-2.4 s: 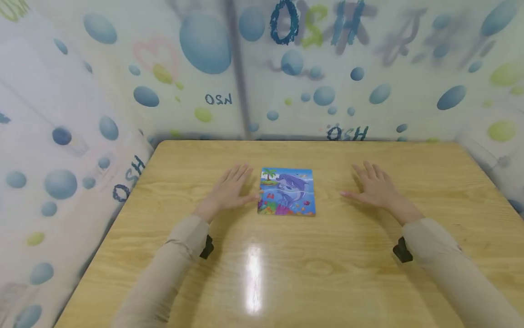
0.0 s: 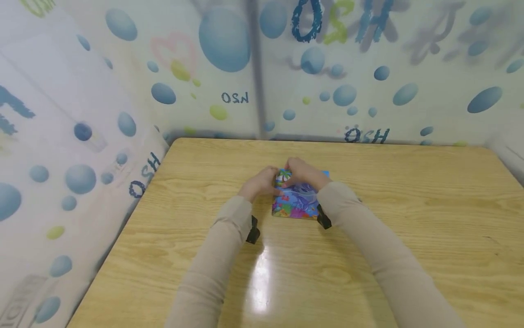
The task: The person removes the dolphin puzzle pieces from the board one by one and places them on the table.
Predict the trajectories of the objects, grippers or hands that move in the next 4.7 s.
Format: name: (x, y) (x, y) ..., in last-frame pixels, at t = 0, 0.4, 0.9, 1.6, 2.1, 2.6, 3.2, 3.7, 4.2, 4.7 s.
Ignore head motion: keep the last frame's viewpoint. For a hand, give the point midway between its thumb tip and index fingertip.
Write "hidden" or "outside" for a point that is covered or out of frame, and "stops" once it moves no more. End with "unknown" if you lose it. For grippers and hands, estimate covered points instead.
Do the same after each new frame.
palm tree corner puzzle piece: (284, 177) (285, 177) (285, 176) (297, 173) (328, 176) (343, 179) stops
right hand: (281, 178) (280, 178) (279, 178) (292, 170) (324, 172) (338, 175) (337, 177) (321, 168) (297, 179) (296, 179)

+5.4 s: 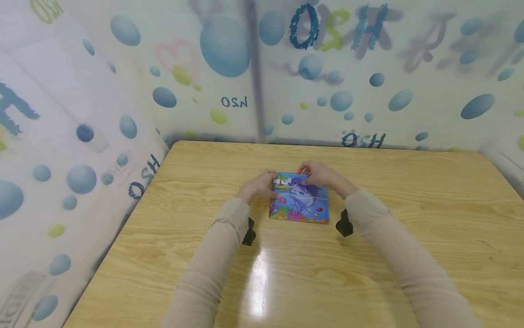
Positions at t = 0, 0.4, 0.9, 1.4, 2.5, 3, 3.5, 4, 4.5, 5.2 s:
dolphin head and sky puzzle piece: (300, 179) (306, 177) (340, 175) (362, 182) stops
blue sky corner puzzle piece: (318, 182) (318, 182) (318, 182) (318, 182) (318, 182) (318, 182) (315, 181) (316, 179) (336, 178) (376, 183)
right hand: (296, 179) (303, 174) (338, 172) (358, 179) (337, 174) (311, 181) (309, 184) (312, 177) (333, 173) (375, 178)

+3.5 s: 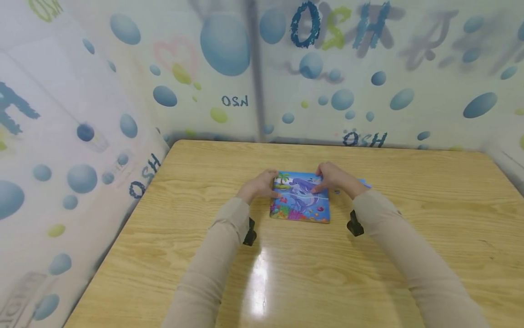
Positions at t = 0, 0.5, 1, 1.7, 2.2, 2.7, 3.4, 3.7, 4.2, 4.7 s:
blue sky corner puzzle piece: (316, 180) (317, 178) (337, 177) (378, 183) (382, 185) stops
right hand: (310, 183) (313, 176) (334, 173) (376, 177) (381, 181) (375, 174) (305, 180) (288, 185) (281, 192) (281, 192)

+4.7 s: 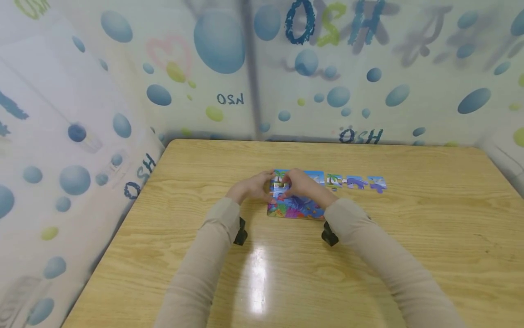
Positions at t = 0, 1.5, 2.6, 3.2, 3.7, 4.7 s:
blue water puzzle piece: (279, 190) (336, 190) (338, 199) stops
right hand: (278, 191) (331, 188) (334, 188) (305, 182) (293, 188) (292, 188)

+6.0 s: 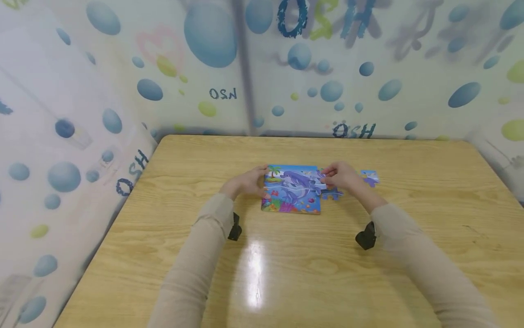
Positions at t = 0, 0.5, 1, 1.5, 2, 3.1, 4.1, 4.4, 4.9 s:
dolphin body center puzzle piece: (319, 181) (344, 185) (353, 191) (353, 193) stops
right hand: (317, 178) (341, 181) (352, 186) (354, 190) (354, 191) (327, 180) (296, 185) stops

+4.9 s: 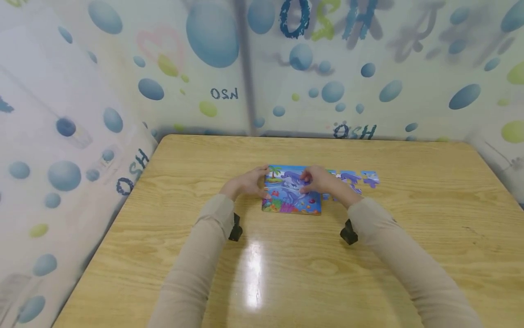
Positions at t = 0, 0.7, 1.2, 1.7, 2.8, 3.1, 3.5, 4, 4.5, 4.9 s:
dolphin tail and water puzzle piece: (309, 187) (313, 187) (313, 187) (315, 184) (365, 181) (376, 189) (378, 195) (376, 196) stops
right hand: (296, 185) (303, 190) (305, 191) (308, 183) (359, 180) (373, 184) (376, 188) (375, 190) (369, 183) (337, 179)

